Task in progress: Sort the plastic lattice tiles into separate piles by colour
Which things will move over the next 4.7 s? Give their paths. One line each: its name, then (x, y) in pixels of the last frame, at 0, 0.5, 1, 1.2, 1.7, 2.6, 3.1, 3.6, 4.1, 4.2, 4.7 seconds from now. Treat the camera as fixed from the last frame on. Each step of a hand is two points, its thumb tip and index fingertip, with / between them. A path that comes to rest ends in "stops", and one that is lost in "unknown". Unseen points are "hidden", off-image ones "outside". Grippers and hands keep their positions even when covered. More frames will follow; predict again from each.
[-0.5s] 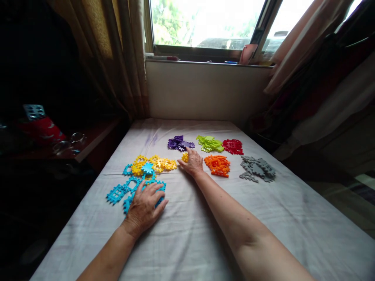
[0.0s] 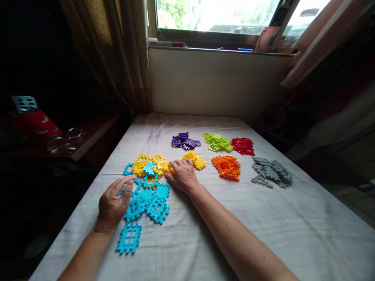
yellow frame tile: (168, 167) (167, 176) (178, 162) (191, 160) hidden hidden hidden hidden hidden hidden hidden
solid yellow square tile: hidden hidden (173, 180) (173, 180) (173, 180) (197, 165) (199, 169) stops
yellow window tile: hidden hidden (158, 168) (158, 168) (158, 168) (158, 168) (158, 168) (170, 160) (196, 158) stops
left hand: (131, 183)/(136, 180) (128, 180)/(131, 178) (130, 180)/(132, 178) (130, 180)/(132, 178) (130, 180)/(133, 178) (131, 179)/(133, 178) (133, 180)/(136, 178) (132, 180)/(136, 178) (137, 182)/(139, 177) (138, 182)/(140, 177) (148, 191)/(148, 188)
right hand: (165, 174)/(168, 166) (162, 185)/(161, 173) (177, 169)/(175, 160) (195, 165)/(193, 156) (184, 173)/(182, 169) (194, 171)/(197, 163) (165, 174)/(166, 167) (171, 167)/(172, 157) (193, 161)/(195, 153) (187, 161)/(188, 153) (161, 178)/(159, 174)

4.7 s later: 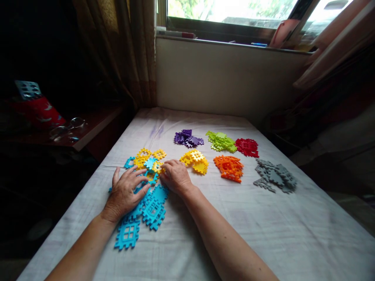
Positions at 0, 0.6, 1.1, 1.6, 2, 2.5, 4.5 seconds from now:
yellow window tile: (157, 166) (195, 155) stops
yellow lattice tile: (152, 178) (152, 178) (153, 179) (162, 178) (172, 174) (202, 165) (203, 167)
left hand: (148, 186)/(148, 182) (147, 185)/(144, 185) (142, 181)/(139, 186) (141, 179)/(139, 185) (140, 178)/(142, 179) (140, 177)/(142, 175) (143, 169)/(141, 169)
right hand: (161, 174)/(160, 170) (195, 160)/(193, 161) (158, 178)/(157, 174) (165, 185)/(167, 182) (176, 175)/(171, 165) (208, 163)/(204, 160) (212, 156)/(207, 156)

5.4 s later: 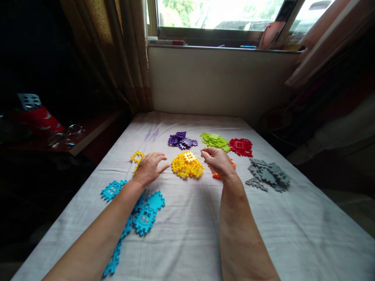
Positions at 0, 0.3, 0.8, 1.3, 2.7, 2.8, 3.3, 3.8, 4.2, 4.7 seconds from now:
yellow window tile: hidden (141, 170) (146, 165) (185, 159) hidden hidden hidden hidden hidden hidden
yellow frame tile: (138, 157) (138, 157) (138, 157) (138, 157) (179, 157) hidden hidden hidden hidden hidden
yellow window tile: (152, 157) (152, 157) (152, 157) (152, 157) (152, 157) (153, 156) (156, 154) (187, 158) stops
blue window tile: (107, 260) (107, 260) (107, 260) (107, 260) (107, 260) (107, 260) (107, 260) (107, 260) (107, 260) (114, 245)
left hand: (167, 164)/(165, 161) (136, 175)/(137, 162) (144, 171)/(143, 160) (184, 165)/(182, 152) (181, 152)/(179, 152) (171, 152)/(171, 150) (159, 158)/(155, 151) (189, 164)/(188, 155) (137, 172)/(135, 165) (121, 235)/(127, 196)
right hand: (202, 153)/(198, 154) (200, 154)/(197, 155) (200, 153)/(197, 154) (203, 153)/(199, 154) (205, 154)/(201, 154) (204, 153)/(200, 154) (203, 154)/(200, 154) (203, 155)/(200, 156) (191, 156)/(188, 155) (144, 236)/(143, 198)

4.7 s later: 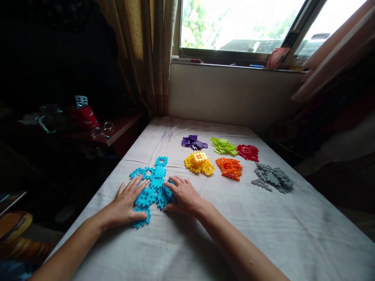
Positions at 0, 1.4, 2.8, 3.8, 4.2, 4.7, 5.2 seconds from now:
blue arched window tile: (164, 198) (183, 204) (212, 186) (211, 189) hidden hidden hidden
solid blue square tile: hidden (181, 190) hidden (187, 198) (193, 200) (195, 197) (213, 187)
left hand: (143, 214)/(148, 183) (161, 206)/(160, 177) (183, 198)/(184, 195) (185, 204)/(188, 187) (188, 204)/(191, 186) (183, 198)/(186, 185) (182, 198)/(182, 192)
right hand: (164, 214)/(162, 185) (185, 193)/(184, 186) (202, 191)/(199, 191) (222, 187)/(220, 184) (200, 194)/(199, 190) (200, 195)/(197, 193) (218, 184)/(217, 182)

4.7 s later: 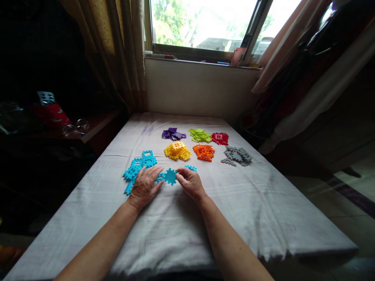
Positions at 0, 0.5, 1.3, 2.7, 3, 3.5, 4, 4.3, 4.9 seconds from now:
solid blue square tile: (171, 176) (187, 168) (186, 168) (186, 168) hidden hidden hidden hidden hidden
blue frame tile: (161, 178) (161, 177) (168, 173) (201, 174) (201, 174) hidden hidden hidden hidden
blue frame tile: hidden hidden (168, 179) (162, 175) (182, 177) hidden hidden hidden hidden
blue lattice tile: hidden hidden hidden hidden hidden hidden (149, 158) (150, 164) (189, 170)
left hand: (162, 180)/(164, 169) (160, 180)/(161, 176) (161, 181)/(167, 177) (157, 182)/(160, 180) (179, 181)/(182, 178) (195, 175)/(197, 169) (153, 160)/(148, 153) (152, 170)/(149, 160) (194, 177)/(191, 162)
right hand: (176, 175)/(174, 174) (192, 165)/(192, 164) (172, 176)/(171, 174) (207, 165)/(204, 165) (209, 161)/(206, 161) stops

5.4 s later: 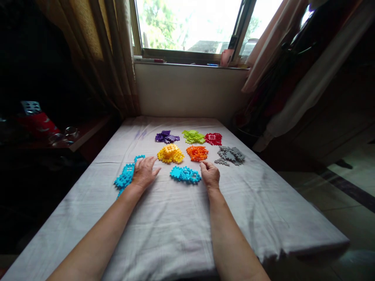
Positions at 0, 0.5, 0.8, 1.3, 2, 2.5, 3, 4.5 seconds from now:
solid blue square tile: (144, 167) (144, 168) (143, 166) (154, 167) (176, 171) (173, 173) hidden hidden
blue frame tile: (138, 161) (138, 161) (138, 161) (138, 161) (138, 161) (147, 163) (175, 167) (175, 171)
left hand: (159, 167)/(159, 159) (149, 172)/(145, 167) (145, 166)/(142, 169) (153, 161)/(153, 167) (173, 165)/(173, 168) (149, 167)/(147, 166) (175, 172)/(173, 172) (126, 176)/(126, 172)

